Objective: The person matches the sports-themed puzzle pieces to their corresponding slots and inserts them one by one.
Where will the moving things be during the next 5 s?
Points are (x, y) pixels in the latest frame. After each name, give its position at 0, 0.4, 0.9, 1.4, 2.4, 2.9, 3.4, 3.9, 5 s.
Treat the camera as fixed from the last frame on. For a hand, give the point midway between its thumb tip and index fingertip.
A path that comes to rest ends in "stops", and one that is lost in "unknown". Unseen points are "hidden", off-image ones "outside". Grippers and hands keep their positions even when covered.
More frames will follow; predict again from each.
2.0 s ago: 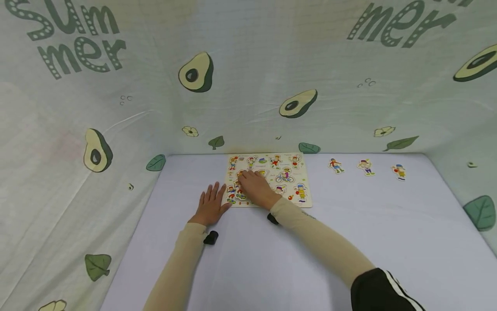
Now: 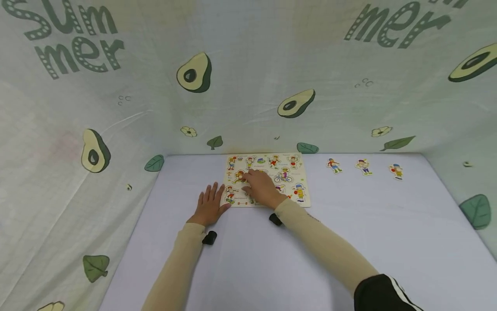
red-shirted skater puzzle piece: (333, 165) (333, 165) (333, 165) (333, 165) (334, 165) (333, 165) (330, 168) (314, 175) (255, 193)
right hand: (243, 187) (266, 181) (300, 175) (330, 170) (339, 166) (337, 165) (334, 167) (316, 175) (259, 195)

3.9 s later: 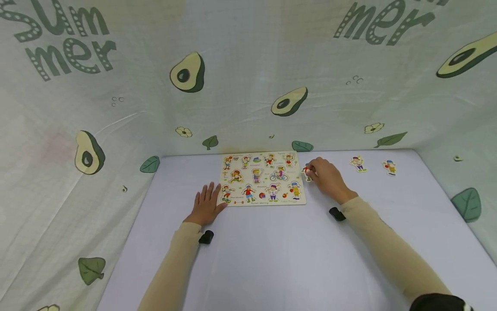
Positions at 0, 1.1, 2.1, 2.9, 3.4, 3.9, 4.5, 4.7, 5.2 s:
red-shirted skater puzzle piece: (308, 173) (251, 192) stops
right hand: (311, 173) (255, 193) (249, 195) (251, 197) (258, 196) (294, 181) (343, 169) (351, 166) (365, 162)

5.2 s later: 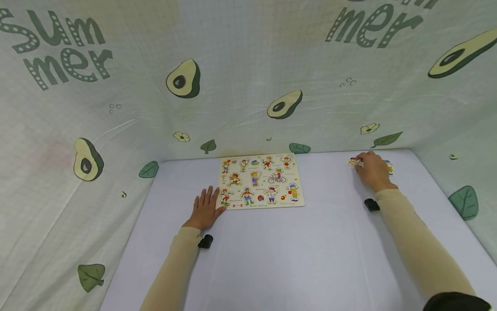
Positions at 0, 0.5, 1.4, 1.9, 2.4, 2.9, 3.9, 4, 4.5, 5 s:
child in purple shorts puzzle piece: (356, 163) (356, 164) (353, 165) (340, 169) (316, 176) (293, 187) (271, 194) stops
right hand: (362, 163) (362, 164) (361, 165) (346, 169) (320, 176) (296, 188) (273, 196) (273, 196) (273, 197) (276, 195)

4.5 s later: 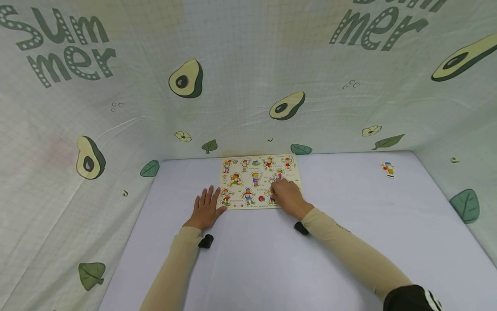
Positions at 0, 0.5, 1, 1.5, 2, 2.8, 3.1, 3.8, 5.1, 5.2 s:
basketball player puzzle piece: (388, 169) (388, 169) (388, 169) (388, 169) (388, 169) (387, 169) (387, 169) (388, 170) (348, 175) (344, 177)
right hand: (274, 198) (277, 195) (307, 184) (343, 175) (362, 175) (385, 168) (391, 168) (399, 169) (354, 175) (348, 176)

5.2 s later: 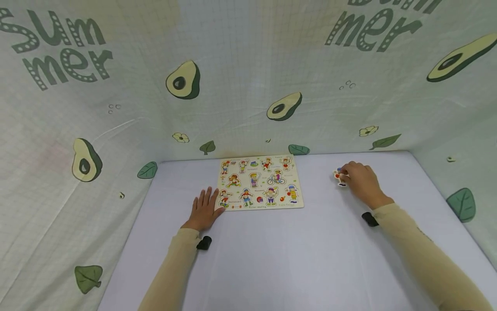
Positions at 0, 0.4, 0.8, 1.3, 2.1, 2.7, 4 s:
basketball player puzzle piece: (341, 177) (321, 184) (304, 190) (294, 193) stops
right hand: (346, 176) (325, 184) (308, 190) (297, 194) (295, 195) (296, 195) (359, 186)

